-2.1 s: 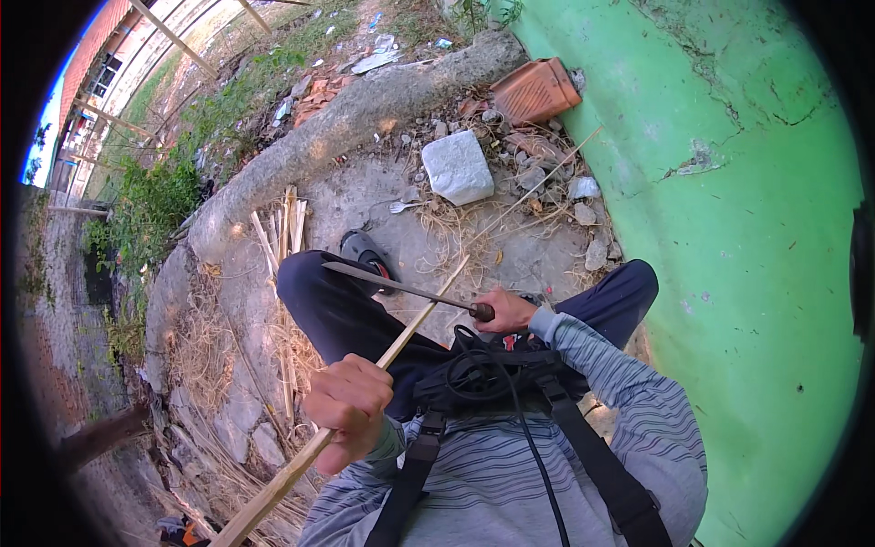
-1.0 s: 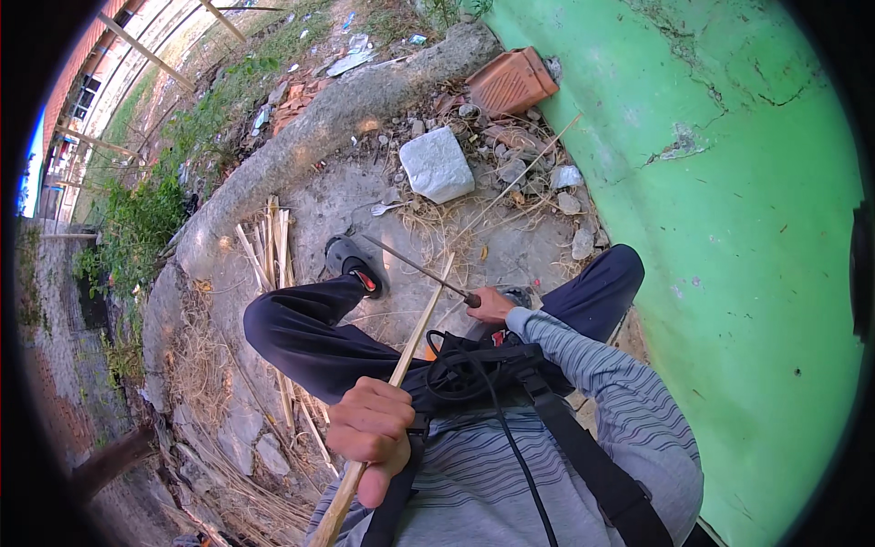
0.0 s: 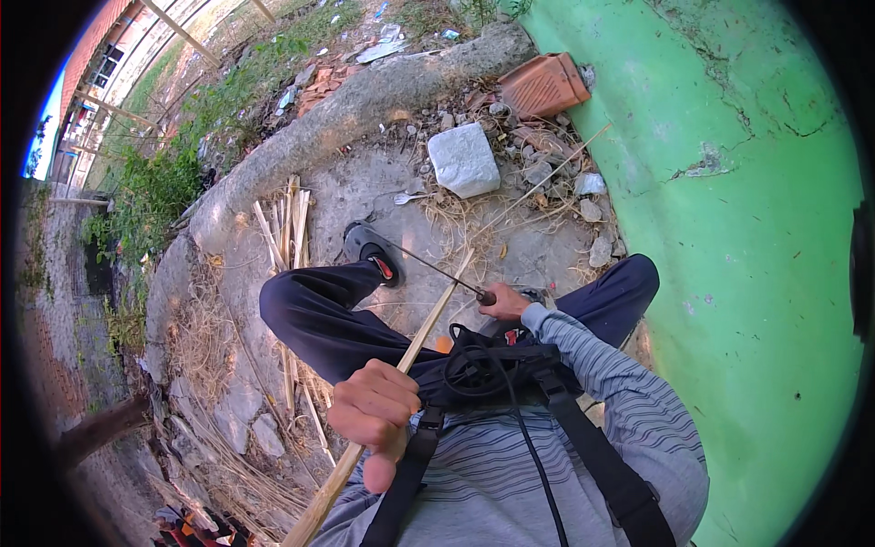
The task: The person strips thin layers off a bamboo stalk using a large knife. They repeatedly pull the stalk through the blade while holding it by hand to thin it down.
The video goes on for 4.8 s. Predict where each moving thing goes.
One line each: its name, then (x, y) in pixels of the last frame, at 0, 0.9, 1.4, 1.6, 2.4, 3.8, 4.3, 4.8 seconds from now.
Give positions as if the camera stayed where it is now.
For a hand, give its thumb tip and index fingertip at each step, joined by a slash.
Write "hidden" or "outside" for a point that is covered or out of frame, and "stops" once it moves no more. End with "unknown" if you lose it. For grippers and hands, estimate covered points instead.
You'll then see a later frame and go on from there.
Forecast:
large knife with dark handle: (432, 267) (445, 255) (448, 251) (449, 252) (447, 252) (430, 179) (416, 173) (430, 154)
long bamboo strip: (402, 369) (416, 366) (398, 359) (381, 361) (357, 371) (440, 250) (418, 254) (413, 284)
left hand: (368, 490)/(380, 429) (395, 488)/(387, 431) (350, 466)/(365, 425) (330, 458)/(352, 422) (459, 347)/(460, 341) (420, 301)/(421, 322) (399, 323)/(404, 344) (395, 347)/(400, 366)
right hand: (480, 309)/(490, 304) (477, 303)/(487, 304) (477, 297)/(486, 298) (478, 298)/(487, 300) (474, 295)/(483, 298) (488, 222)/(490, 214) (480, 212)/(486, 204) (485, 203)/(492, 199)

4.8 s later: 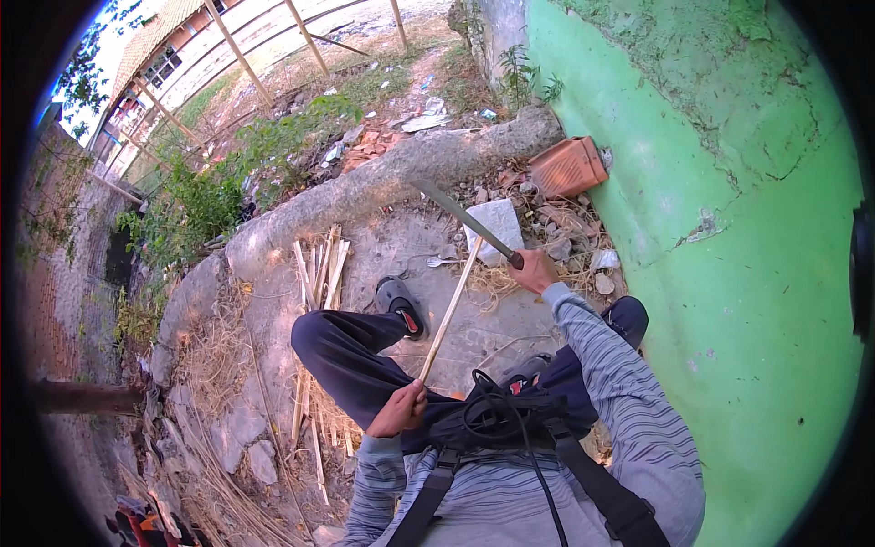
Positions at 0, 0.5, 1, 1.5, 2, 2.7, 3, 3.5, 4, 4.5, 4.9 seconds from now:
large knife with dark handle: (468, 220) (483, 277) (503, 265) (502, 275) (498, 263) (517, 254) (519, 255) (522, 252) (482, 265) (489, 273) (462, 296)
long bamboo strip: (443, 328) (474, 296) (478, 288) (466, 297) (466, 298) (482, 295) (480, 300) (481, 284) (487, 260) (462, 296) (482, 287)
left hand: (419, 381)/(421, 400) (461, 314)/(460, 328) (462, 311)/(459, 328) (458, 312)/(456, 331) (462, 317)/(461, 334) (472, 320)/(472, 337) (475, 322)/(470, 336) (476, 319)/(472, 331) (476, 293)/(479, 309) (462, 335)/(450, 349) (468, 325)/(461, 337)
right hand: (511, 267)/(517, 264) (495, 320)/(504, 315) (514, 315)/(521, 305) (512, 306)/(523, 300) (511, 307)/(523, 305) (525, 309)/(533, 297) (528, 305)/(534, 294) (532, 306)/(538, 296) (512, 313)/(518, 303) (512, 318)/(519, 311) (497, 331)/(504, 322)

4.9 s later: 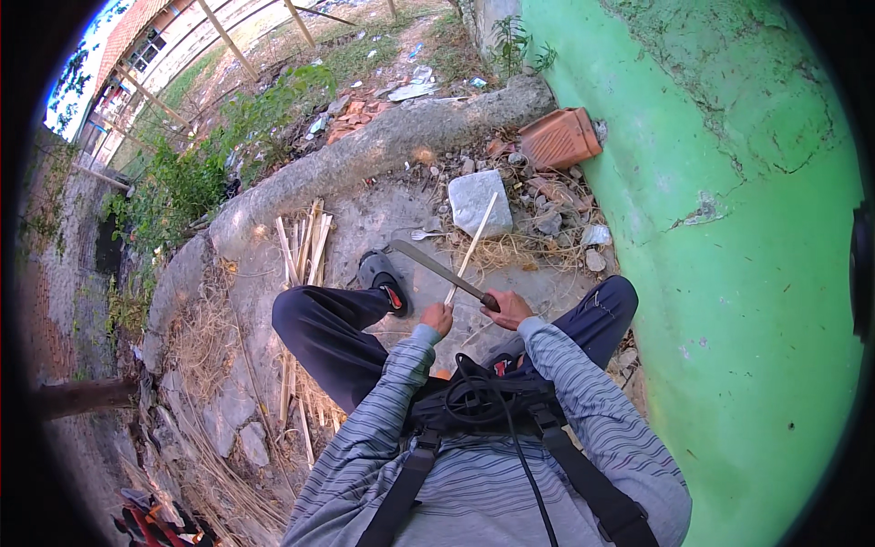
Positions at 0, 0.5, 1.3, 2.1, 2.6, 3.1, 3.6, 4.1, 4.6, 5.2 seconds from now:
large knife with dark handle: (444, 272) (455, 260) (438, 269) (460, 245) (460, 240) (444, 257) (462, 227) (448, 227) (444, 236) (452, 220)
long bamboo strip: (465, 263) (464, 270) (457, 262) (460, 278) (454, 283) (442, 295) (441, 311) (429, 322) (427, 332) (420, 340)
left hand: (450, 303)/(444, 314) (450, 311)/(445, 320) (444, 309)/(440, 320) (443, 327)/(438, 339) (438, 336)/(431, 348) (421, 354)/(415, 366) (414, 379)/(410, 390) (405, 391)/(403, 402) (402, 401)/(400, 412) (397, 409)/(395, 418)
right hand: (481, 309)/(488, 299) (482, 299)/(493, 297) (484, 304)/(489, 299) (492, 292)/(497, 289) (499, 285)/(502, 281) (494, 285)/(496, 278) (500, 270)/(504, 264) (492, 266)/(497, 263) (490, 266)/(495, 261) (496, 259)/(500, 254)

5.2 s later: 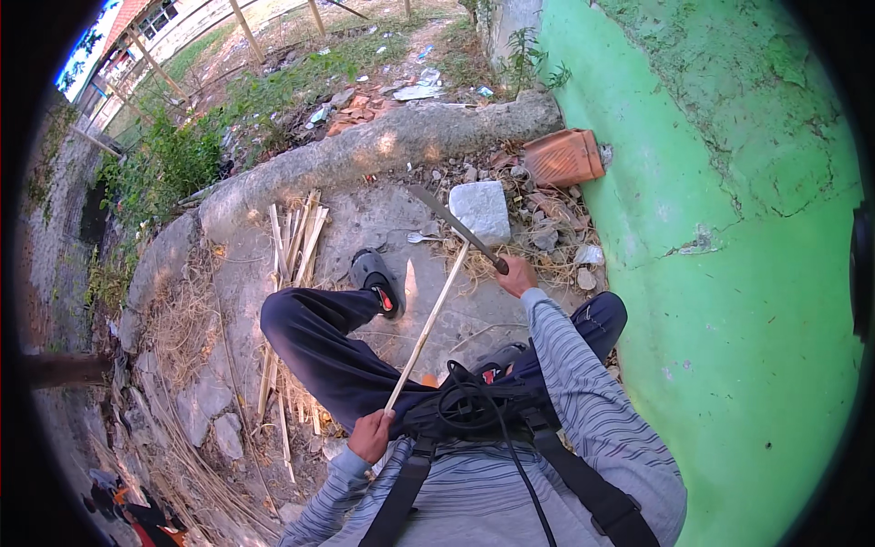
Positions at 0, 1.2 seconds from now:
large knife with dark handle: (458, 227) (511, 242)
long bamboo strip: (420, 345) (449, 265)
left hand: (392, 412)/(388, 421) (433, 303)/(426, 313)
right hand: (498, 271)/(502, 265) (509, 294)/(520, 286)

